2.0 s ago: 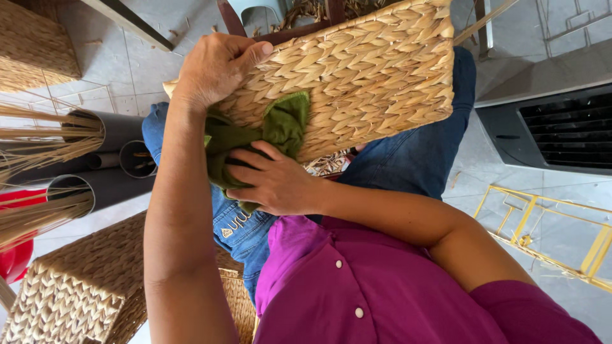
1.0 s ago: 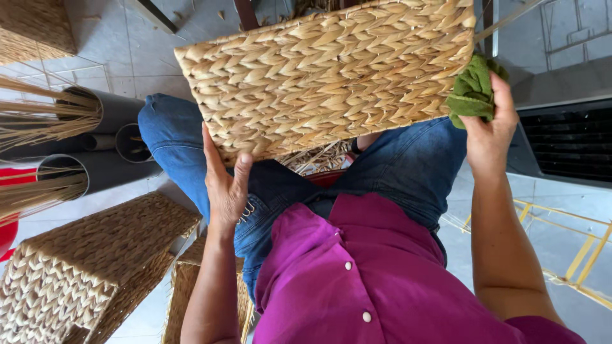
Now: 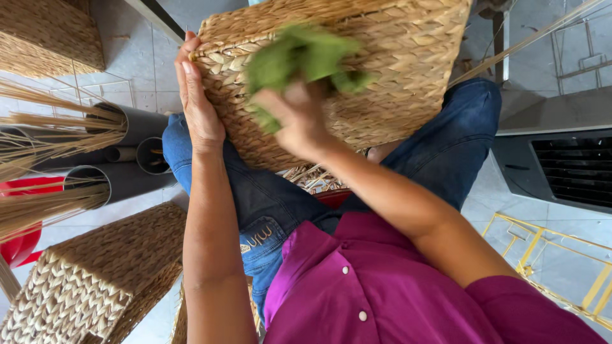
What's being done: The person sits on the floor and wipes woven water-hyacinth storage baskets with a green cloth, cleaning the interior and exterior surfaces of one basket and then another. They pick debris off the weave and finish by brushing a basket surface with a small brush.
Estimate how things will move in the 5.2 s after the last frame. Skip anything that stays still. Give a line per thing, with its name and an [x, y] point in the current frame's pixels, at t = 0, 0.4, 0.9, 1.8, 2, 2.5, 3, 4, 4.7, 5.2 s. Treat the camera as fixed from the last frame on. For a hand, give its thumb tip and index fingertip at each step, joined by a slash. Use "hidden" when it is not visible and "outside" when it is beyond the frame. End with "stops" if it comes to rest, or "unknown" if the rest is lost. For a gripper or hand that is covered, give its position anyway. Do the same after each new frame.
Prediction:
woven water-hyacinth basket: [330, 76] [319, 78] [318, 84] [312, 87] [312, 86] [305, 90] [306, 89] [307, 89] [317, 98] [329, 88]
green cloth: [301, 67] [368, 45] [338, 53] [312, 110] [288, 124] [439, 75] [391, 76] [428, 73] [421, 87] [283, 122]
left hand: [186, 67]/[194, 40] [192, 63]/[201, 38] [186, 62]/[194, 35] [183, 65]/[190, 39] [188, 66]/[188, 41] [191, 70]/[190, 42] [188, 69]/[187, 42] [187, 77]/[188, 45] [209, 92]/[205, 68] [201, 93]/[202, 66]
right hand: [262, 112]/[256, 105] [339, 81]/[338, 66] [295, 99]/[287, 81] [293, 153]/[275, 138] [291, 156]/[268, 150] [414, 99]/[414, 81] [371, 108]/[360, 95] [401, 91]/[407, 70] [401, 106]/[399, 88] [272, 155]/[244, 138]

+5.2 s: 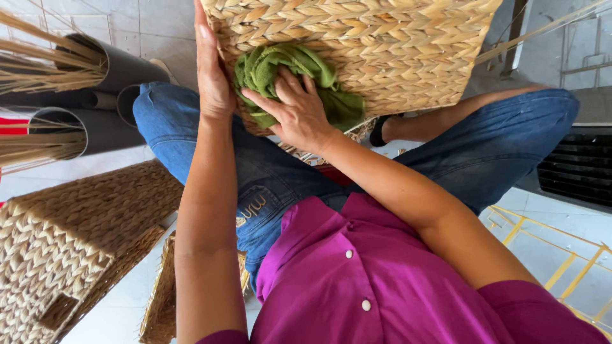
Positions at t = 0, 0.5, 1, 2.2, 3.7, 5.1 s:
woven water-hyacinth basket: [349, 48] [337, 47] [341, 46] [325, 66] [338, 33] [352, 23]
green cloth: [292, 81] [453, 45] [322, 43] [443, 78] [362, 57] [377, 37]
left hand: [202, 32]/[204, 0] [226, 38]/[206, 2] [215, 34]/[200, 1] [206, 38]/[200, 10] [210, 33]/[200, 1] [203, 29]/outside
right hand: [275, 118]/[247, 94] [432, 57]/[442, 33] [300, 72]/[274, 55] [428, 107]/[418, 95] [332, 86]/[331, 55] [355, 65]/[351, 35]

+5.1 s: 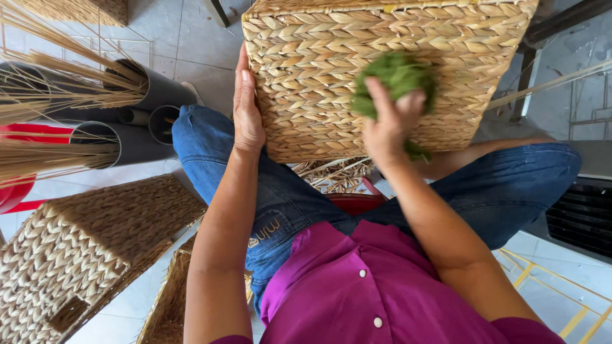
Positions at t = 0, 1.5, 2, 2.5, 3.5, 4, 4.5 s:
woven water-hyacinth basket: [373, 75] [352, 117] [344, 120] [341, 118] [343, 115] [341, 110] [341, 108]
green cloth: [394, 86] [457, 135] [452, 137] [447, 139] [449, 135] [452, 132] [455, 130]
left hand: [243, 71]/[246, 42] [271, 110]/[264, 93] [345, 175]/[355, 151] [347, 171]/[359, 147] [355, 155]/[362, 129] [366, 148]/[368, 110] [365, 143]/[366, 111]
right hand: [372, 108]/[371, 83] [497, 103]/[496, 93] unknown

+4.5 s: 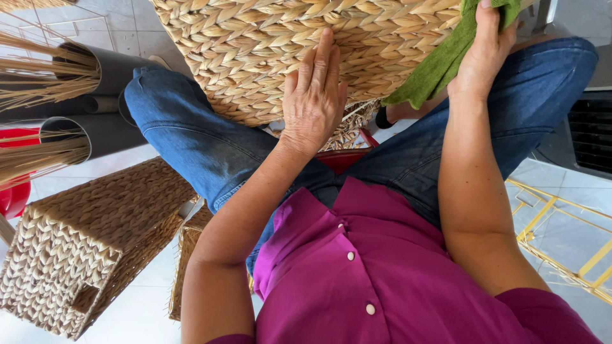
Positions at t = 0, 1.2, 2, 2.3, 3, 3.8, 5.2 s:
woven water-hyacinth basket: [306, 48] [309, 39] [309, 34] [308, 33] [307, 31] [311, 28] [321, 8]
green cloth: [451, 50] [458, 41] [461, 36] [462, 37] [460, 35] [470, 17] [291, 70]
left hand: [339, 86]/[331, 45] [342, 50]/[331, 6] [356, 30]/outside [353, 26]/outside [349, 24]/outside [216, 26]/outside [183, 34]/[173, 8]
right hand: [491, 7]/outside [489, 9]/outside [486, 8]/outside [485, 8]/outside [485, 7]/outside [458, 27]/outside [279, 107]/[253, 89]

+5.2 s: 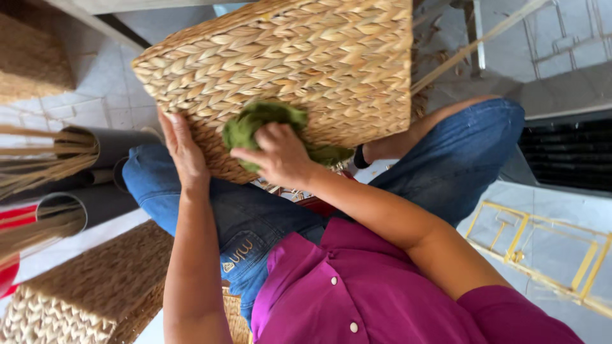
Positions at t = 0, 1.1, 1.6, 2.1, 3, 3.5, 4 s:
woven water-hyacinth basket: [287, 81] [294, 77] [288, 76] [300, 85] [261, 68] [228, 75] [267, 68]
green cloth: [268, 132] [261, 132] [442, 52] outside outside stops
left hand: [172, 114]/[163, 93] [176, 114]/[174, 84] [179, 114]/[179, 94] [167, 91]/[177, 83] [193, 26]/[194, 16] [189, 21]/[192, 14] [173, 1]/outside
right hand: [260, 163]/[236, 151] [263, 157]/[235, 148] [462, 26]/outside outside unknown

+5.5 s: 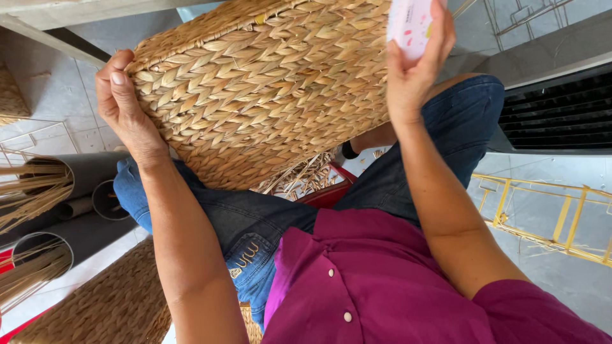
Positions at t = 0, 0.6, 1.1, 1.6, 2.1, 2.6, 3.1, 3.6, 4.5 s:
woven water-hyacinth basket: [268, 91] [261, 93] [259, 95] [261, 96] [262, 91] [261, 89] [257, 100] [258, 97] [251, 111]
small pink-white oval brush: [413, 27] [402, 44] [404, 53] [360, 74] [351, 69] [369, 39] [308, 113] [317, 113] [396, 95]
left hand: [116, 75]/[128, 60] [114, 82]/[124, 60] [112, 81]/[123, 60] [111, 81]/[123, 60] [112, 82]/[123, 61] [114, 82]/[124, 61] [109, 83]/[120, 63] [108, 81]/[119, 60] [110, 86]/[125, 79]
right hand: [384, 48]/[423, 11] [375, 70]/[411, 34] [380, 80]/[413, 46] [350, 102]/[366, 70] [348, 99]/[364, 62] [357, 76]/[378, 37] [314, 140]/[323, 106] [321, 136]/[332, 102] [373, 122]/[402, 91]

